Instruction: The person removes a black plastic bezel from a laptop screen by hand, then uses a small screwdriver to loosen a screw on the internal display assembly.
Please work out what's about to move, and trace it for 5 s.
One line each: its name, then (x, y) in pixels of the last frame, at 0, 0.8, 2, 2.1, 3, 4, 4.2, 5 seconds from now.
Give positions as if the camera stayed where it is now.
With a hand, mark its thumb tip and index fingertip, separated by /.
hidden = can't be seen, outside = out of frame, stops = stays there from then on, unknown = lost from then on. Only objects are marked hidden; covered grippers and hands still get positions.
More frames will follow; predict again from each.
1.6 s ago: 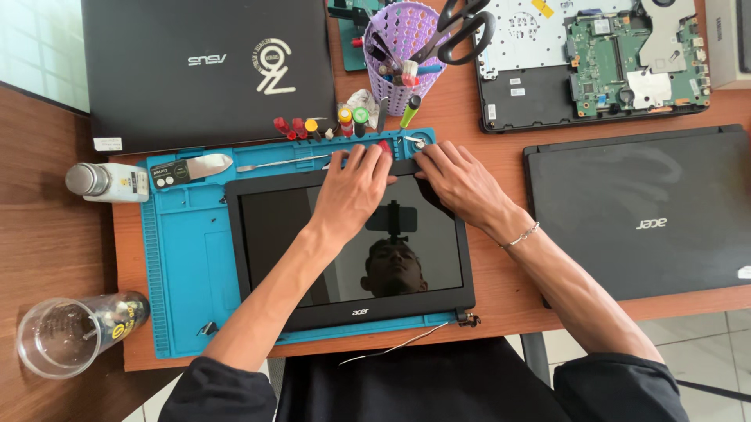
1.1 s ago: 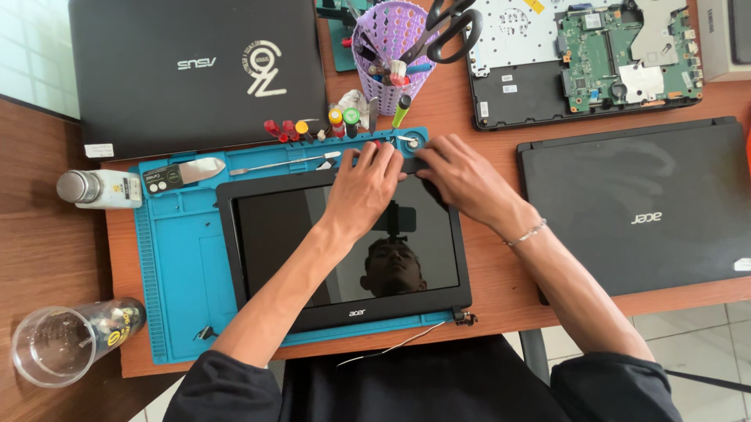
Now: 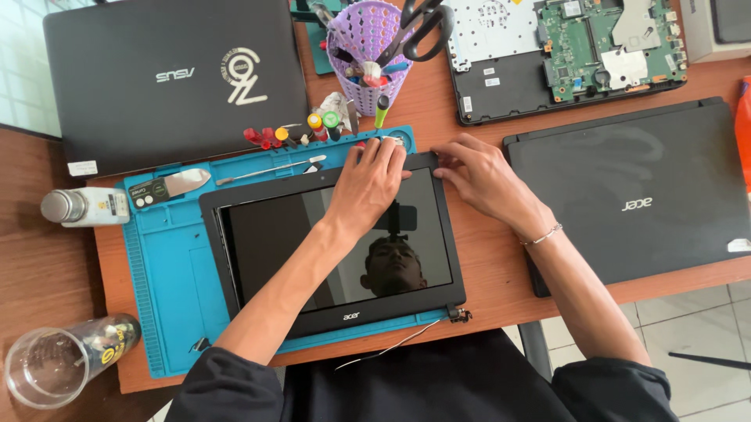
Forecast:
left hand: (408, 173)/(397, 151) (417, 167)/(411, 151) (428, 167)/(414, 151) (429, 168)/(414, 150) (427, 171)/(415, 151) (233, 283)/(222, 268) (231, 284)/(219, 268) (215, 292)/(206, 284)
right hand: (438, 173)/(436, 152) (439, 172)/(436, 150) (438, 165)/(440, 171) (439, 165)/(440, 170) (439, 178)/(448, 174) (465, 237)/(461, 201) (467, 236)/(463, 200) (484, 240)/(480, 231)

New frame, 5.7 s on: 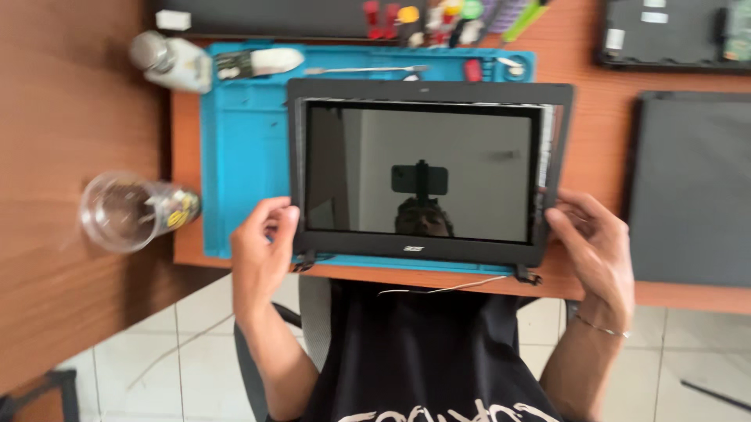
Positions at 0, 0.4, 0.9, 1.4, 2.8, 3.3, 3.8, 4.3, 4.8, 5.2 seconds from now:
black plastic Acer screen bezel: (422, 173) (426, 167) (436, 157) (434, 156) (413, 164) (415, 163) (425, 161) (418, 163) (405, 168) (409, 166)
left hand: (293, 209)/(287, 201) (288, 205)/(286, 200) (290, 194)/(288, 184) (289, 188)/(285, 178) (292, 194)/(294, 203) (288, 188)/(288, 197) (291, 181)/(292, 187) (289, 187)/(288, 191) (286, 192)/(282, 197) (287, 192)/(283, 197)
right hand: (551, 211)/(551, 191) (558, 207)/(549, 192) (556, 231)/(564, 194) (557, 231)/(566, 199) (546, 214)/(552, 183) (550, 228)/(563, 191) (535, 270)/(577, 197) (534, 271)/(567, 199) (531, 285)/(546, 252) (541, 276)/(534, 275)

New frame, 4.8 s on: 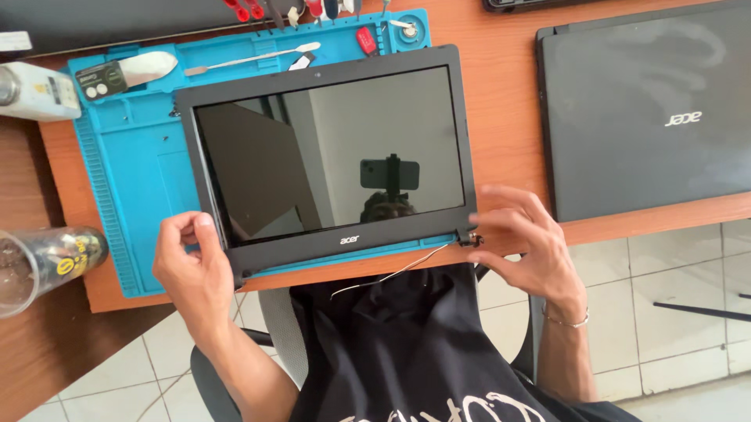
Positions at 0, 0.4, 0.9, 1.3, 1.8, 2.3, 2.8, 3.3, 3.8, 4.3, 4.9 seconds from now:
black plastic Acer screen bezel: (329, 162) (328, 160) (327, 157) (326, 154) (325, 156) (324, 156) (319, 154) (332, 162) (328, 164) (344, 169) (367, 161)
left hand: (202, 216)/(201, 222) (204, 215)/(202, 221) (203, 217)/(204, 222) (202, 216)/(202, 220) (199, 214)/(199, 218) (200, 213)/(202, 220) (193, 215)/(194, 217) (202, 221)/(205, 219) (183, 228)/(186, 224) (210, 233)/(197, 215) (234, 224)/(219, 204)
right hand: (473, 253)/(479, 218) (483, 240)/(475, 242) (479, 242)/(471, 244) (478, 243)/(472, 242) (472, 241)/(476, 239) (469, 240)/(475, 230) (464, 247)/(475, 231) (481, 209)/(480, 181) (480, 202)/(482, 182) (493, 184)/(490, 167) (518, 181)/(520, 151)

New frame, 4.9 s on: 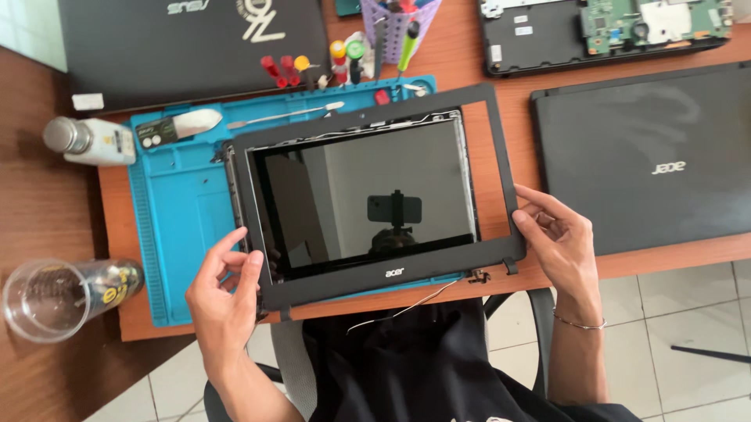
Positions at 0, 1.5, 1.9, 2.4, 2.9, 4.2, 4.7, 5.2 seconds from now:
black plastic Acer screen bezel: (378, 197) (567, 165) (527, 168) (480, 153) (430, 97) outside stops
laptop display assembly: (358, 202) (358, 202) (358, 202) (358, 202) (358, 202) (358, 202) (350, 171) (368, 173)
left hand: (258, 252)/(245, 235) (363, 219)/(359, 225) (361, 229)/(356, 234) (370, 216)/(363, 210) (345, 171)/(334, 147) (311, 187)/(309, 189) (279, 180)/(273, 169) (281, 172)/(278, 166)
right hand: (517, 215)/(517, 188) (632, 195)/(632, 190) (600, 193)/(601, 184) (555, 178)/(564, 160) (516, 122)/(520, 99) (431, 175)/(433, 186) (431, 178)/(436, 160) (471, 167)/(477, 171)

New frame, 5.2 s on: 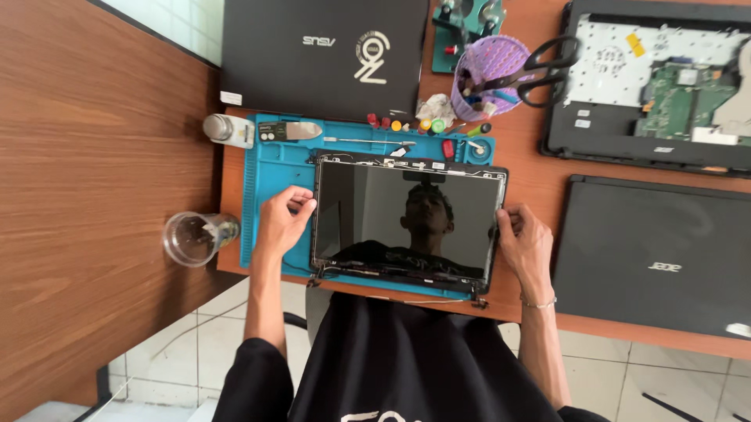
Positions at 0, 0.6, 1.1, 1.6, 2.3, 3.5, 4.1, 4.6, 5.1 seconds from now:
laptop display assembly: (407, 225) (397, 236) (363, 241) (366, 240) (380, 239) (382, 240) (387, 239) stops
lime-green screwdriver with black cap: (478, 131) (478, 131) (478, 131) (478, 131) (478, 131) (478, 131) (478, 131) (478, 131) (455, 102)
left hand: (312, 200)/(310, 194) (303, 228)/(295, 225) (282, 239)/(270, 248) (282, 226)/(270, 234) (283, 225)/(272, 233) (284, 242)/(269, 228) (290, 251)/(268, 224) (317, 221)/(308, 226) (350, 205)/(347, 199)
right hand: (500, 211)/(505, 215) (526, 208)/(533, 214) (488, 207)/(498, 211) (491, 208)/(500, 210) (492, 209)/(502, 212) (492, 209)/(504, 211) (489, 208)/(501, 208) (486, 185)/(494, 178) (441, 132)/(443, 114)

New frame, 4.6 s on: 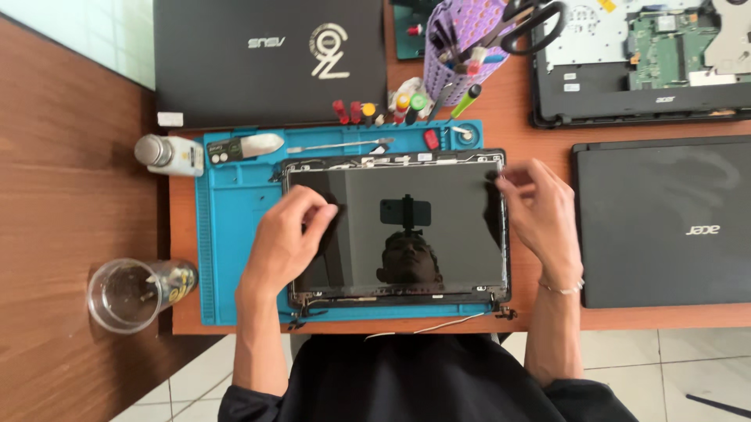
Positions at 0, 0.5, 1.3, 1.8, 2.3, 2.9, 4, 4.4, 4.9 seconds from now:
lime-green screwdriver with black cap: (464, 103) (468, 99) (473, 110) (461, 124) (350, 213) (288, 225) (241, 206) (236, 200) (200, 186)
left hand: (330, 208)/(321, 213) (363, 193)/(361, 187) (354, 192)/(352, 186) (340, 199)/(338, 193) (355, 228)/(351, 205) (283, 219)/(282, 217) (261, 196)/(253, 190) (257, 192)/(252, 192) (218, 174)/(220, 174)
right hand: (499, 179)/(507, 172) (456, 125)/(458, 106) (460, 119)/(459, 117) (454, 142)/(462, 133) (390, 215)/(391, 205) (382, 218)/(395, 210) (429, 185)/(431, 168) (431, 179)/(432, 165) (433, 175)/(434, 163)

